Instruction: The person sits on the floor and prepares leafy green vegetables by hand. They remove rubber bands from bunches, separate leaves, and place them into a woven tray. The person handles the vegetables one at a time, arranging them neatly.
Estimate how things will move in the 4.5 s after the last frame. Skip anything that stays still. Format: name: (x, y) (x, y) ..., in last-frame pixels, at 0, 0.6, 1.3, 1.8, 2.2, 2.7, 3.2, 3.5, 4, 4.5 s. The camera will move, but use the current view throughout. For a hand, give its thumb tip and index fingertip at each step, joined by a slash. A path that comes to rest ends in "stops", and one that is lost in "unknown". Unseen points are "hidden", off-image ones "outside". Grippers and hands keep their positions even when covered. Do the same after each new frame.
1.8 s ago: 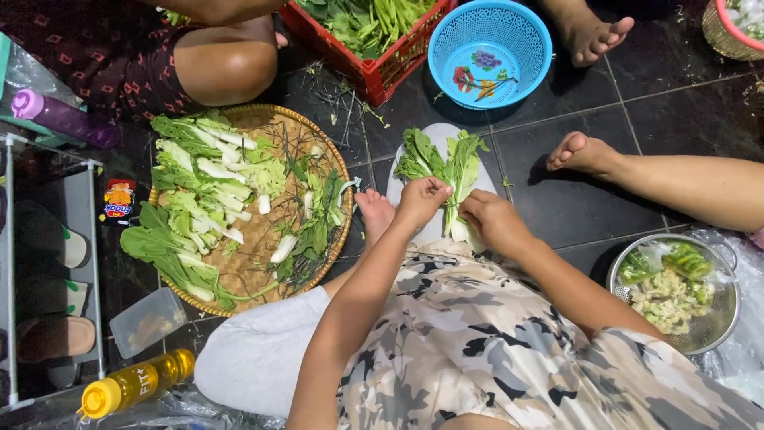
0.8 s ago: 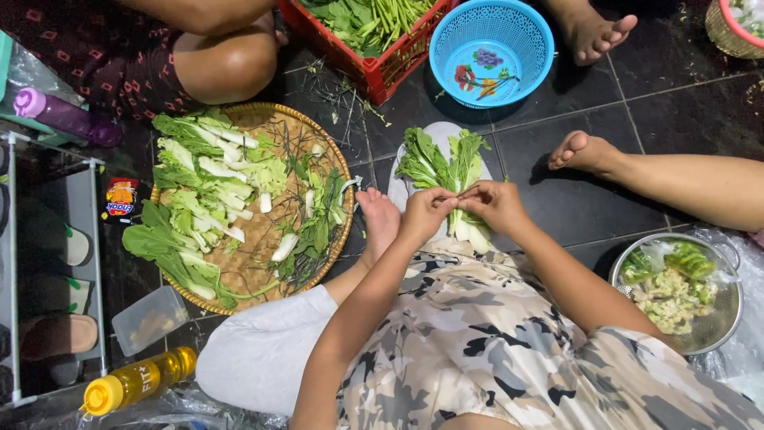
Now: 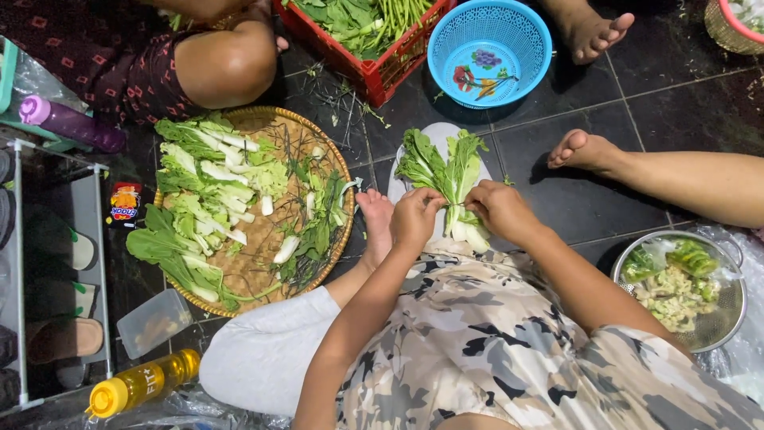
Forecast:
small bunch of green leaves: (449, 178) (448, 178) (449, 177) (448, 177) (446, 177) (446, 176) (447, 176) (448, 178) (444, 174) (411, 10)
left hand: (442, 200)/(440, 199) (455, 208)/(456, 201) (448, 204)/(448, 200) (449, 204)/(449, 202) (448, 201)/(449, 198) (443, 199)/(442, 198) (440, 195)/(437, 195) (434, 206)/(431, 196) (347, 235)/(338, 223) (364, 249)/(356, 236)
right hand: (467, 206)/(471, 206) (465, 218)/(468, 215) (453, 201)/(455, 201) (457, 202)/(463, 201) (454, 204)/(458, 203) (455, 206)/(461, 207) (458, 210)/(466, 211) (468, 212)/(470, 206) (453, 222)/(471, 205) (415, 43)/(421, 28)

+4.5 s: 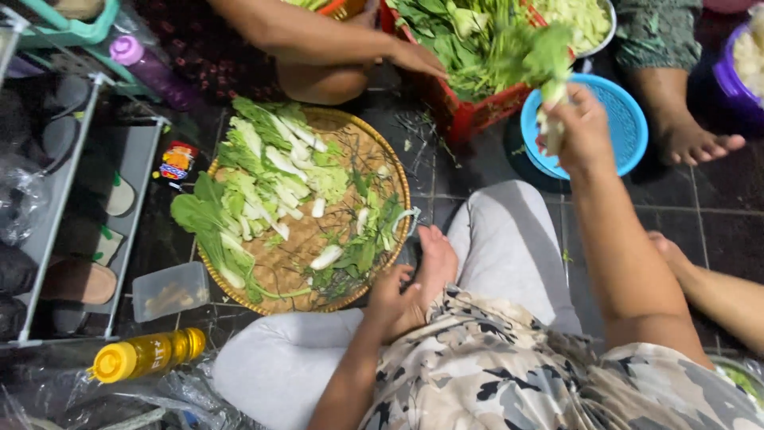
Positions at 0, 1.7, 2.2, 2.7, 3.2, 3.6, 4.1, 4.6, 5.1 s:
small bunch of green leaves: (547, 74) (475, 217) (429, 168) (435, 174) (442, 173) stops
thin dark twist tie: hidden hidden hidden hidden hidden hidden (358, 258) (425, 259) (507, 256)
left hand: (418, 283)/(412, 268) (473, 270)/(434, 255) (485, 306)/(458, 302) (444, 308)/(417, 298) (401, 293)/(389, 294) (374, 268)/(370, 271) (348, 250)/(355, 246) (413, 256)/(423, 255) (468, 259)/(465, 253)
right hand: (546, 107)/(555, 95) (505, 243)/(501, 220) (475, 186)/(470, 170) (467, 186)/(470, 171) (363, 212)/(362, 209) (343, 201)/(343, 196) (355, 253)/(364, 256) (430, 259)/(434, 264) (548, 256)/(551, 266)

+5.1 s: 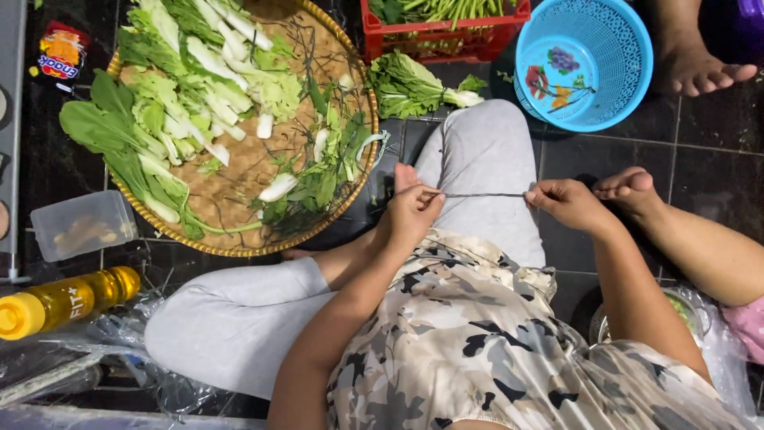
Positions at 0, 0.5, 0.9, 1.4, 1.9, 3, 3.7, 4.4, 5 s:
bunch of pale napa cabbage leaves: hidden hidden hidden (195, 67) (168, 74) (223, 185) (240, 186) (209, 181) (228, 188)
thin dark twist tie: (483, 195) (469, 208) stops
left hand: (442, 196)/(438, 189) (349, 223)/(342, 200) (302, 203)/(284, 185) (275, 191)/(271, 181) (187, 160)/(217, 152) (216, 177)/(222, 159) (233, 173)/(234, 162) (170, 188)/(204, 163) (206, 181)/(220, 164)
right hand: (527, 196)/(529, 206) (518, 165)/(537, 117) (268, 142)/(268, 108) (217, 102)/(225, 82) (190, 90)/(212, 80) (175, 146)/(174, 134) (208, 114)/(212, 85) (159, 159)/(160, 148) (214, 109)/(223, 93)

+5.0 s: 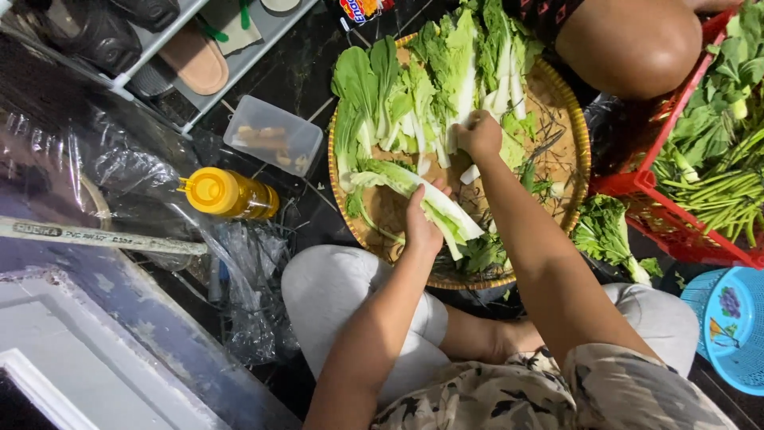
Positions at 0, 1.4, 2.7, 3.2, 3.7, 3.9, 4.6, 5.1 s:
bunch of pale napa cabbage leaves: (427, 201) (562, 268) (725, 410) (710, 397) (717, 400) (715, 399) (726, 406) (727, 407)
thin dark twist tie: hidden (695, 424) outside outside outside outside outside outside
left hand: (421, 185)/(436, 178) (576, 281)/(569, 276) (681, 428)/(685, 425) (683, 425)/(694, 426) outside/(694, 407) (684, 428)/(689, 415) (689, 426)/(695, 427) (692, 429)/(685, 425)
right hand: (454, 128)/(468, 122) (564, 318)/(557, 293) outside (696, 426)/(719, 423) outside/(691, 425) outside/(690, 426) outside outside

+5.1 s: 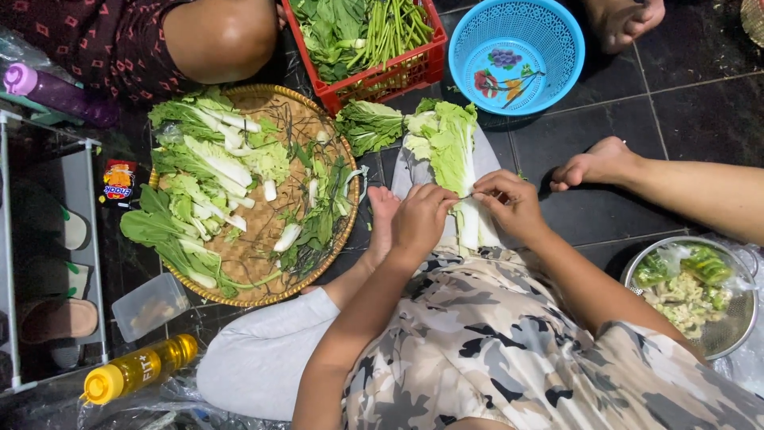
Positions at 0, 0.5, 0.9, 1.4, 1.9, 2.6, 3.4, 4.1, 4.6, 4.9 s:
bunch of pale napa cabbage leaves: (452, 167) (454, 168) (455, 168) (454, 168) (455, 167) (457, 168) (456, 169) (458, 167) (453, 169) (392, 130)
thin dark twist tie: (466, 196) (469, 196) (473, 197) (470, 198) (467, 203) (466, 197) (467, 200) (467, 200) (459, 200) (425, 145)
left hand: (455, 202)/(454, 203) (456, 209)/(452, 209) (477, 212)/(474, 207) (464, 199)/(472, 188) (460, 201)/(458, 202) (462, 203)/(462, 198) (465, 202)/(465, 200) (456, 193)/(453, 195) (456, 235)/(451, 211) (427, 254)/(424, 235)
right hand: (475, 192)/(474, 190) (485, 193)/(485, 189) (476, 192)/(480, 191) (472, 204)/(474, 196) (475, 210)/(475, 208) (472, 198)/(472, 197) (473, 202)/(477, 201) (475, 209)/(481, 210) (470, 205)/(479, 194) (433, 152)/(432, 129)

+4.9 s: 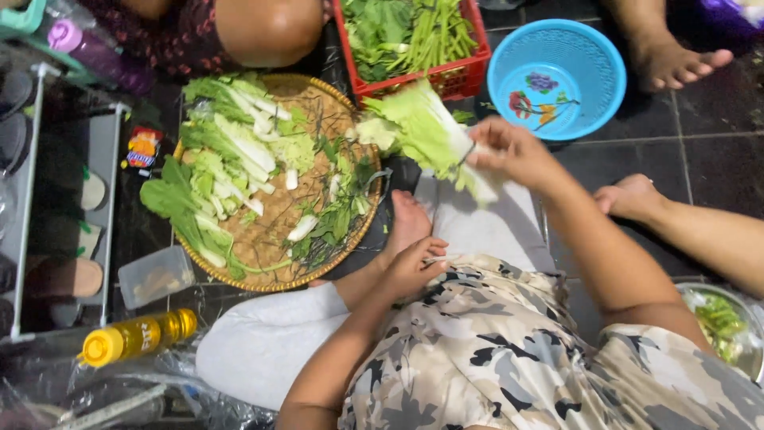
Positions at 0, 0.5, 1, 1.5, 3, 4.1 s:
bunch of pale napa cabbage leaves: (430, 137) (396, 105) (396, 105) (377, 105) (379, 120) (383, 122)
thin dark twist tie: (463, 156) (436, 112) hidden hidden hidden hidden
left hand: (445, 264)/(444, 244) (350, 234)/(346, 222) (375, 259)/(376, 249) (368, 253)/(368, 241) (372, 265)/(371, 245) (338, 222)/(331, 216)
right hand: (468, 164)/(470, 142) (443, 109)/(449, 99) (432, 123)/(440, 111) (384, 131)/(390, 106) (383, 147)/(388, 124) (335, 177)/(333, 176)

